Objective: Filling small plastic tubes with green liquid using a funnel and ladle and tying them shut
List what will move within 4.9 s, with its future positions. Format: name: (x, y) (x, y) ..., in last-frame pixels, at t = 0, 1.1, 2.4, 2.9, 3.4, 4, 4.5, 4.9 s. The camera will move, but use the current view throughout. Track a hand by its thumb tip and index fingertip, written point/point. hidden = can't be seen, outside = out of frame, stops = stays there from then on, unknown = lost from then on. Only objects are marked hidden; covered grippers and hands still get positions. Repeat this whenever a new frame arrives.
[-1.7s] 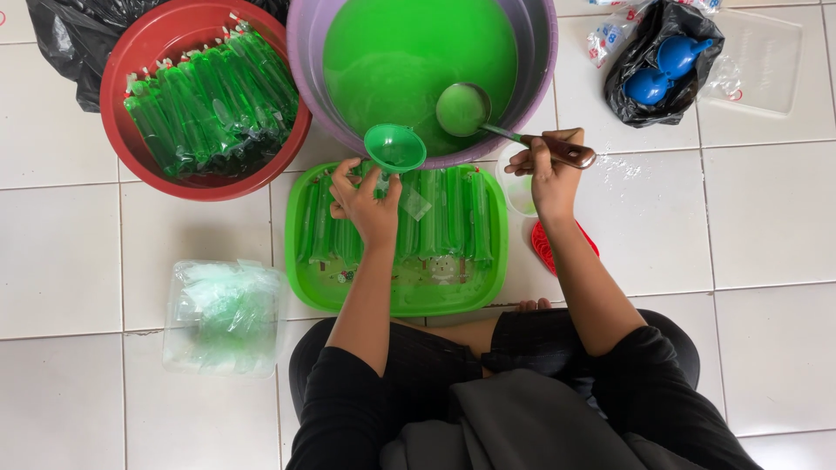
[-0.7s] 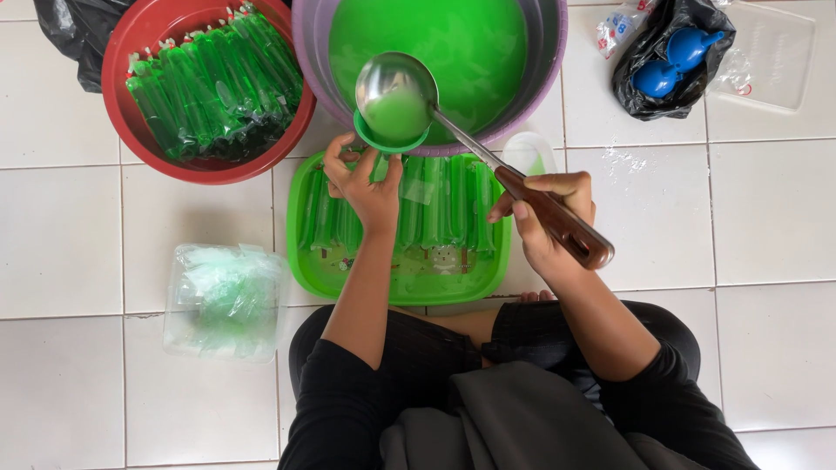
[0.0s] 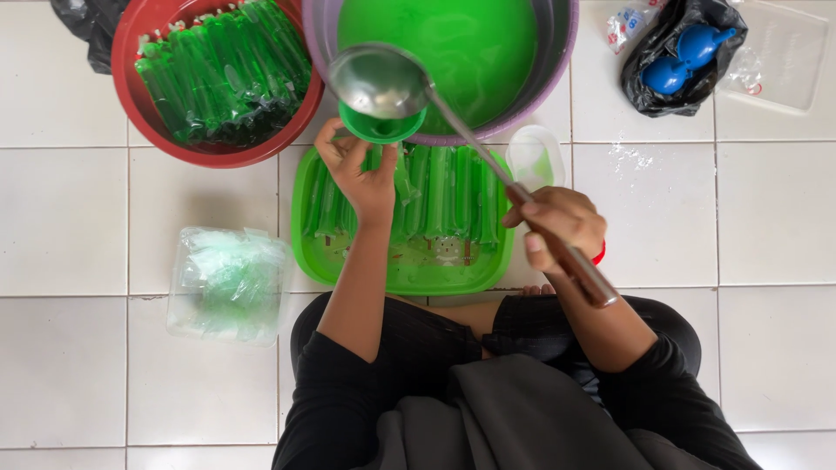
metal ladle with brown handle: (473, 142) (494, 127) (520, 114) (544, 116) (517, 145) (536, 127) (531, 111) (456, 165)
green plastic funnel: (381, 124) (402, 124) (410, 124) (418, 125) (410, 136) (401, 123) (388, 113) (379, 116)
small clear plastic tube: (402, 183) (414, 198) (414, 193) (415, 195) (415, 195) (412, 190) (408, 178) (404, 169)
left hand: (390, 135)/(380, 126) (413, 146)/(404, 136) (409, 143)/(402, 133) (410, 147)/(405, 132) (409, 144)/(405, 132) (406, 139)/(402, 127) (398, 146)/(393, 144) (393, 150)/(392, 144)
right hand: (528, 235)/(524, 209) (505, 154)/(513, 139) (555, 121)/(557, 111) (610, 134)/(606, 117) (567, 179)/(567, 153) (609, 157)/(601, 131) (553, 128)/(558, 120) (480, 238)/(455, 209)

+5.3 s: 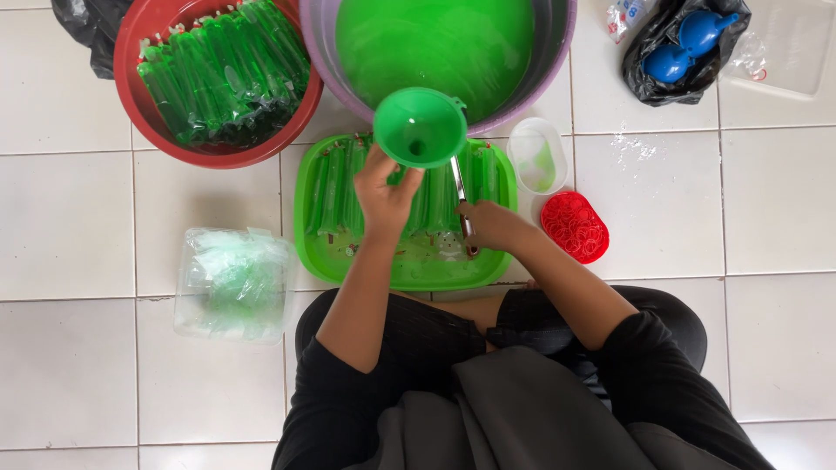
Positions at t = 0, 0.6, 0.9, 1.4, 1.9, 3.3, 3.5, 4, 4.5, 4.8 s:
green plastic funnel: (419, 128) (483, 154) (548, 111) (531, 159) (537, 164) stops
small clear plastic tube: (410, 193) (455, 206) (451, 205) (450, 204) (468, 193) (491, 117) (497, 121) (514, 207) (476, 255) (473, 265)
left hand: (421, 157)/(420, 153) (475, 193)/(471, 180) (465, 186)/(465, 181) (459, 180)/(458, 176) (457, 168)/(469, 149) (462, 81)/(502, 77) (493, 102)/(502, 88) (529, 196)/(520, 189) (494, 254)/(484, 220) (475, 248)/(471, 233)
right hand: (469, 244)/(461, 216) (469, 186)/(494, 158) (562, 136)/(576, 120) (522, 171)/(528, 148) (480, 179)/(484, 177) (498, 66)/(506, 75) (509, 84)/(516, 91) (525, 172)/(533, 161) (562, 213)/(573, 203) (559, 201)/(558, 201)

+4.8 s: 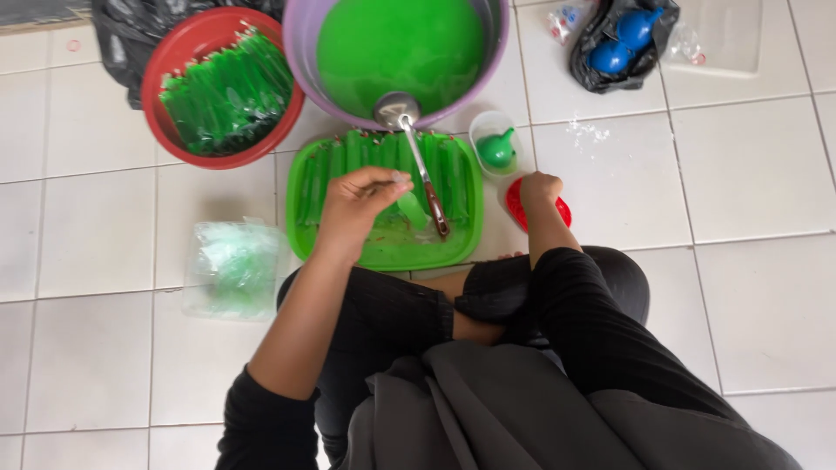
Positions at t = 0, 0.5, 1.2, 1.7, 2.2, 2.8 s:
small clear plastic tube: (409, 204) (387, 232) (419, 251) (383, 253) (375, 242) (515, 312)
red rubber band: hidden (530, 192) (432, 233) (399, 217) (419, 204) (471, 226)
left hand: (408, 188)/(404, 176) (395, 217)/(395, 211) (421, 247)/(423, 239) (398, 248)/(397, 239) (382, 204)/(384, 205) (456, 249)/(456, 250)
right hand: (532, 189)/(533, 191) (530, 189)/(536, 185) (430, 227)/(434, 228) (411, 207)/(416, 208) (455, 189)/(457, 195) (393, 303)/(395, 307)

